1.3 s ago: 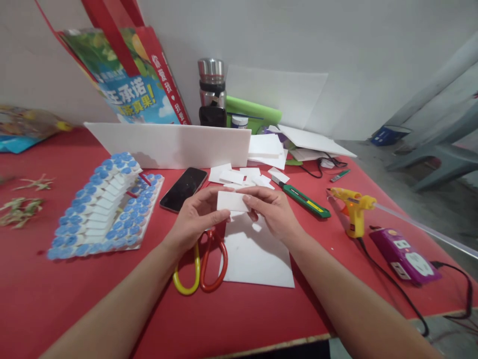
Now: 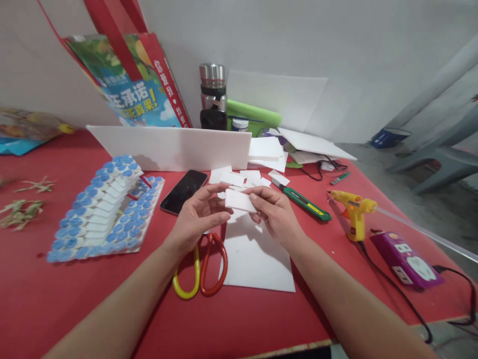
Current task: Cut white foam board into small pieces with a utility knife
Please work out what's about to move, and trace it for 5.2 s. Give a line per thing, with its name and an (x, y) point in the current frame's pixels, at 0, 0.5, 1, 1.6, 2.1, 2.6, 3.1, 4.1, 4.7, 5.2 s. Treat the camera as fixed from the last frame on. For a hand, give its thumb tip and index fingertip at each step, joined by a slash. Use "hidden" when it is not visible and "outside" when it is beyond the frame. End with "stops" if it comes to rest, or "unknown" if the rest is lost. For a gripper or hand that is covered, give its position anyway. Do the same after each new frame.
white foam board rectangle: (240, 200) (230, 204) (242, 202) (243, 204) (241, 206) (242, 209) (216, 183) stops
left hand: (231, 215)/(229, 188) (233, 213)/(229, 198) (238, 217)/(235, 198) (239, 218)/(237, 206) (242, 219)/(237, 204) (243, 220)/(240, 205) (214, 193)/(210, 186) stops
right hand: (248, 195)/(244, 196) (247, 191)/(233, 196) (255, 184)/(230, 195) (229, 212)/(237, 187) (267, 180)/(262, 178) (243, 198)/(237, 191) (282, 186)/(281, 177) (267, 198)/(269, 180) (264, 189)/(264, 175) (283, 186)/(286, 172)

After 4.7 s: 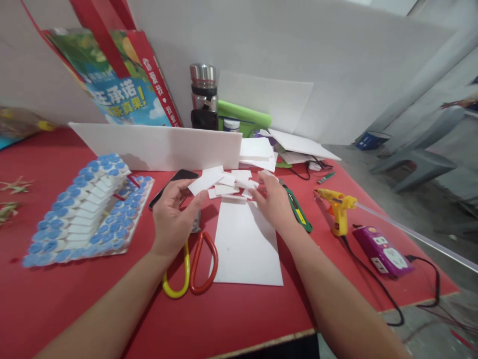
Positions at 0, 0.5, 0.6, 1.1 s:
right hand: (255, 189)/(254, 175) (273, 186)/(276, 172) (273, 185)/(275, 171) (273, 188)/(273, 175)

